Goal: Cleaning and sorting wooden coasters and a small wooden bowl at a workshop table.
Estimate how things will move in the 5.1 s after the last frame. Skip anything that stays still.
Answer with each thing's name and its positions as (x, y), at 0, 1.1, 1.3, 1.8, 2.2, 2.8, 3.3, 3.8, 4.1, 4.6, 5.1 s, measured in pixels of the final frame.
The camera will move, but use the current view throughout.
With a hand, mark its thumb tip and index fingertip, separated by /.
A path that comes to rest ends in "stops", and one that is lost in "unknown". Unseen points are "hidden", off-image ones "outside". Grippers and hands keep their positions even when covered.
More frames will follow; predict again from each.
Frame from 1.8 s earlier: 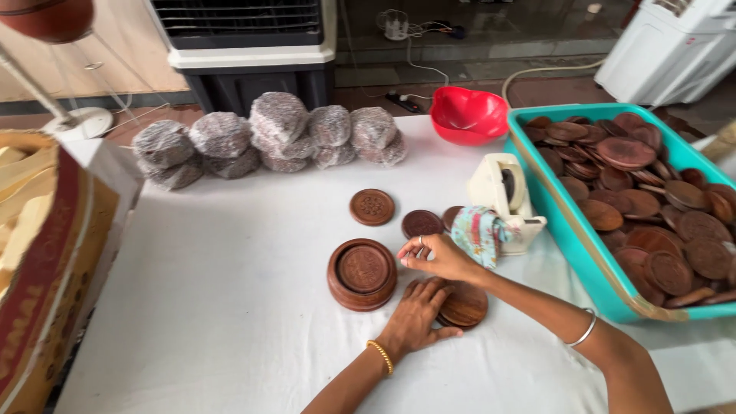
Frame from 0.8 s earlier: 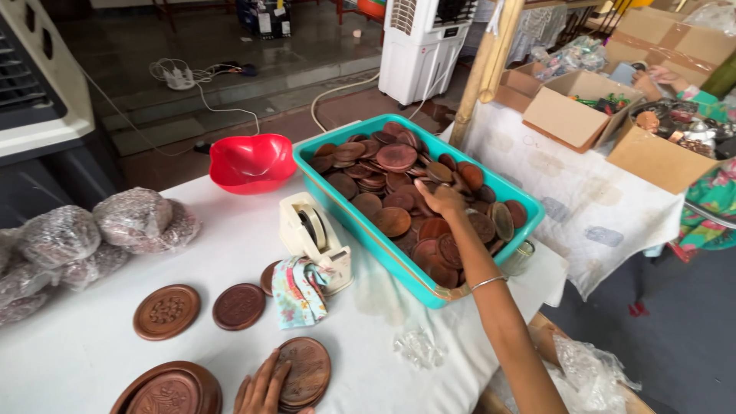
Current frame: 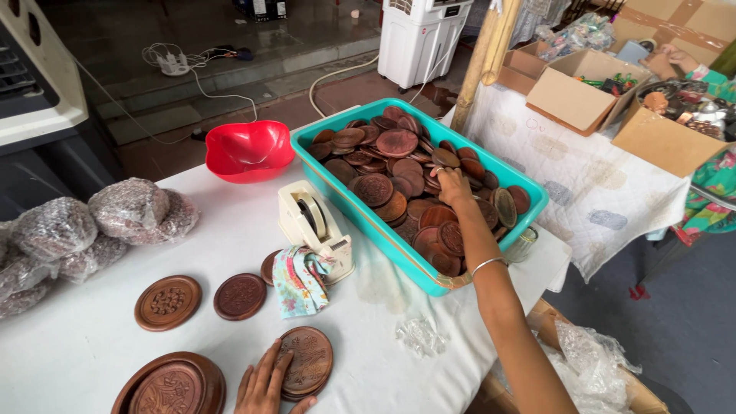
small wooden bowl: (170, 390) (170, 390) (170, 390) (170, 390) (170, 390) (170, 390) (177, 404) (176, 405) (165, 411) (166, 410) (171, 408)
small ring-carved wooden coasters: hidden (309, 214) (139, 373) (201, 309) (219, 286) (193, 338) (188, 371) (256, 312) (313, 302) (310, 332) (295, 349)
plain brown wooden coaster: hidden (318, 249) (197, 373) outside (150, 405) (146, 406) (154, 400) outside outside outside outside
left hand: (313, 398)/(286, 351) (292, 401)/(257, 356) (197, 394)/(187, 367) outside outside outside/(121, 372) outside/(137, 374) (175, 402)/(112, 365) outside/(128, 369) (145, 410)/(128, 371) outside/(95, 378)
right hand: (437, 194)/(434, 173) (342, 210)/(335, 198) (224, 301)/(219, 290) (234, 250)/(231, 248) (248, 233)/(243, 229) (224, 282)/(216, 275) (218, 315)/(213, 306) (271, 272)/(267, 266) (314, 272)/(308, 270) (292, 306)/(277, 292) (161, 388)/(177, 335)

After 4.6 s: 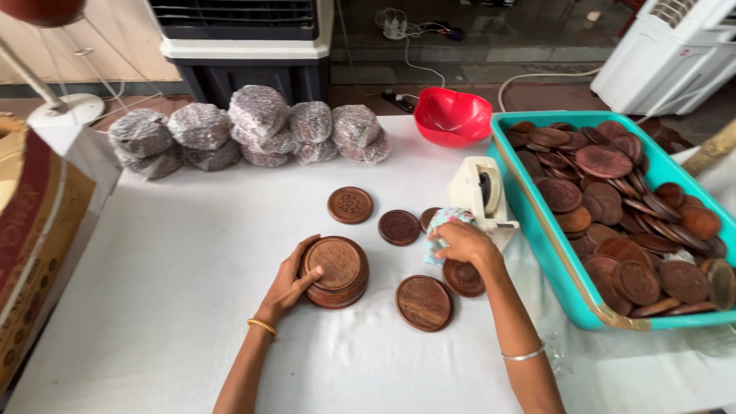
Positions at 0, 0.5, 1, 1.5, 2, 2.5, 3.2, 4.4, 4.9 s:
small wooden bowl: (335, 275) (337, 276) (346, 261) (342, 261) (340, 260) (344, 265) (344, 262) (350, 261) (288, 229)
small ring-carved wooden coasters: (463, 276) (480, 272) stops
plain brown wooden coaster: (332, 263) (330, 266) (348, 283) (371, 305) stops
left hand: (326, 266)/(318, 237) (341, 311)/(306, 228) (351, 305)/(334, 254) (345, 292)/(359, 289) (338, 282)/(353, 282) (327, 286)/(339, 283) (332, 300)/(316, 233) (362, 308)/(336, 257) (277, 253)/(269, 232)
right hand: (436, 255)/(428, 239) (335, 259)/(350, 231) (377, 245)/(359, 228) (392, 230)/(359, 230) (375, 252)/(357, 228) (365, 300)/(366, 247) (357, 305)/(376, 265) (401, 254)/(385, 211) (356, 270)/(356, 233)

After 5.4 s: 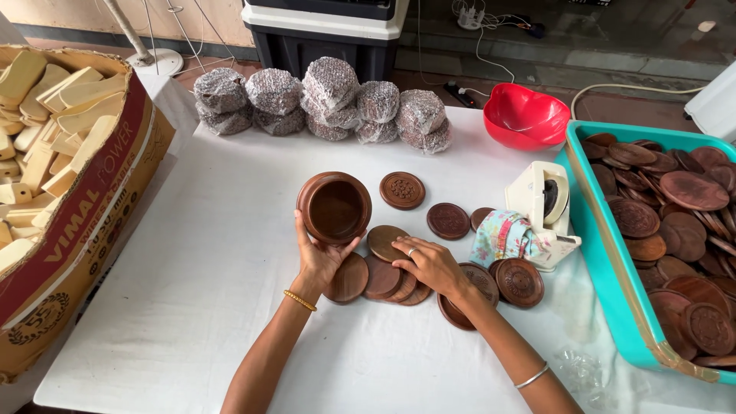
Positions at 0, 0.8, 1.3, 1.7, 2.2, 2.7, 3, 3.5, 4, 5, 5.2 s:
small wooden bowl: (335, 208) (306, 195) stops
light blue floral cloth: (506, 236) (506, 236) (506, 236) (506, 236) (506, 236) (495, 243) (484, 243) (416, 278) (470, 267) (419, 251) (394, 254)
dark carved wooden coaster: (388, 243) (387, 241) (443, 216) (437, 248) (406, 283) (406, 281) (391, 270) (363, 258) (376, 262) (399, 264) (393, 274)
small ring-carved wooden coasters: (519, 282) (519, 282) (519, 282) (519, 282) (519, 282) (519, 282) (519, 282) (537, 297) (566, 315) (594, 350) (594, 350)
large wooden coaster: (473, 290) (473, 290) (473, 290) (473, 290) (473, 290) (473, 290) (473, 290) (489, 298) (549, 353) (575, 403) (575, 403)
large rimmed wooden coaster: (455, 314) (455, 314) (455, 314) (455, 314) (455, 314) (455, 314) (455, 314) (473, 327) (495, 342) (546, 362) (546, 362)
plain brown wooden coaster: (417, 292) (417, 292) (424, 314) (407, 309) outside stops
carved reddish wooden coaster: (400, 286) (400, 286) (397, 294) (380, 273) (349, 291) stops
dark reddish wooden coaster: (381, 277) (381, 277) (381, 277) (362, 275) (325, 298) stops
smooth wood-grain coaster: (346, 277) (346, 277) (346, 277) (336, 285) (298, 311) stops
left hand: (294, 213)/(338, 214) (313, 215)/(317, 215) (432, 332)/(434, 294) (414, 291)/(418, 271) (406, 294)/(399, 264) (406, 290)/(400, 265) (393, 280)/(383, 254) (363, 266)/(355, 248) (378, 270)/(370, 254) (403, 278)/(394, 259) (402, 286)/(404, 272)
right hand: (394, 265)/(395, 243) (419, 251)/(397, 240) (466, 220)/(464, 211) (462, 253)/(459, 246) (440, 275)/(442, 254) (503, 254)/(502, 238) (504, 260)/(498, 246) (425, 278)/(421, 267) (484, 275)/(483, 259) (429, 275)/(436, 253) (396, 289)/(396, 262)

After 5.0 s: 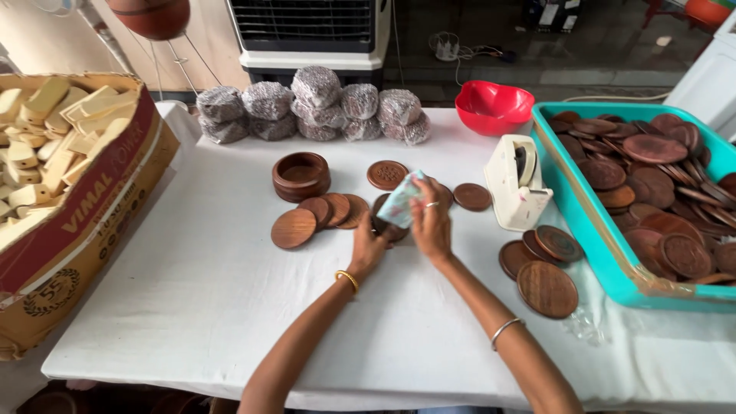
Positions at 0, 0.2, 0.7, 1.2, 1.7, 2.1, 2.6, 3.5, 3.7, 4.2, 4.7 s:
light blue floral cloth: (401, 199) (379, 205) (384, 201) (421, 197) (379, 217) (424, 198) (410, 216) (412, 216) (406, 209) (409, 206) (392, 215)
dark carved wooden coaster: (385, 216) (381, 226) (382, 224) (400, 219) (403, 208) (399, 216) (392, 233) (397, 219) (395, 215) (398, 217) (396, 223)
left hand: (390, 226)/(381, 214) (391, 235)/(391, 223) (392, 230)/(388, 216) (391, 237)/(393, 215) (386, 240)/(387, 227) (396, 233)/(393, 216) (393, 249)/(393, 219) (391, 234)/(390, 217) (390, 231)/(386, 212) (395, 229)/(394, 207) (389, 241)/(392, 229)
right hand: (407, 203)/(411, 183) (381, 223)/(377, 196) (393, 216)/(384, 195) (417, 209)/(417, 197) (395, 229)/(376, 223) (425, 205)/(432, 182) (415, 215)/(412, 198) (417, 215)/(415, 201) (408, 214)/(418, 187) (410, 209)/(408, 186) (397, 222)/(390, 212)

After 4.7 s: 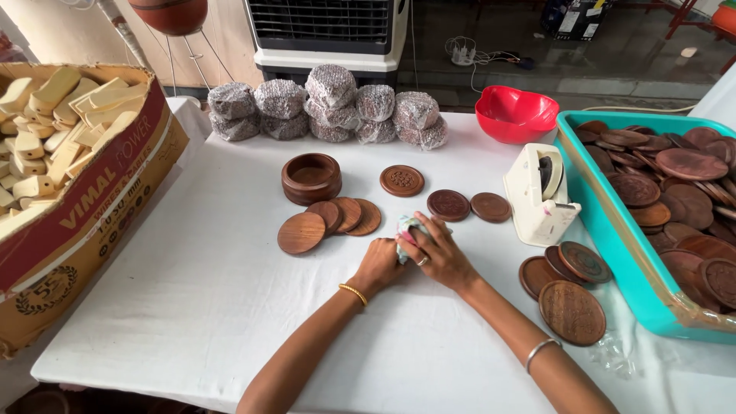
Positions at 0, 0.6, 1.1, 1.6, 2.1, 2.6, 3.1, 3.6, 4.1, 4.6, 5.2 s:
light blue floral cloth: (408, 232) (423, 231) (425, 242) (407, 248) (427, 232) (428, 235) (404, 249) (434, 231) (424, 237) (406, 247) (423, 238)
left hand: (403, 259)/(407, 246) (408, 255)/(412, 237) (412, 257)/(419, 236) (406, 262)/(407, 256) (418, 267)/(426, 243) (417, 265)/(425, 245) (412, 270)/(414, 258) (412, 254)/(416, 236) (411, 264)/(414, 259) (407, 267)/(411, 253) (411, 266)/(418, 248)
right hand: (413, 240)/(407, 230) (421, 239)/(421, 218) (424, 242)/(425, 221) (408, 257)/(398, 256) (416, 244)/(421, 223) (415, 250)/(427, 219) (401, 259)/(393, 254) (429, 235)/(432, 217) (412, 256)/(419, 228) (407, 256)/(398, 243) (411, 256)/(414, 231)

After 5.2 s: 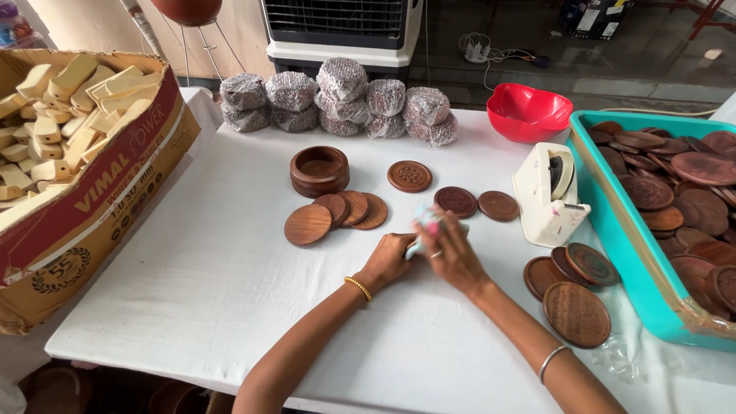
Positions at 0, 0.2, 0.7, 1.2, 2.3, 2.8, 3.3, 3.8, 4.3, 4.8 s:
light blue floral cloth: (427, 228) (414, 242) (443, 224) (424, 239) (444, 236) (402, 237) (444, 232) (419, 242) (442, 239) (441, 230)
dark carved wooden coaster: hidden hidden (420, 227) hidden (426, 240) (441, 229) (425, 230) (424, 243) (423, 255) (424, 241)
left hand: (413, 256)/(421, 238) (413, 257)/(414, 246) (419, 246)/(418, 231) (416, 264)/(418, 258) (426, 258)/(428, 247) (416, 263)/(418, 252) (428, 253)/(418, 235) (413, 265)/(413, 258) (426, 262)/(424, 256) (427, 263)/(421, 253)
right hand: (414, 245)/(417, 220) (405, 248)/(405, 232) (431, 221)/(441, 211) (412, 250)/(416, 240) (434, 240)/(443, 207) (413, 254)/(394, 244) (438, 225)/(441, 209) (417, 256)/(407, 246) (422, 251)/(436, 227) (420, 238)/(444, 206)

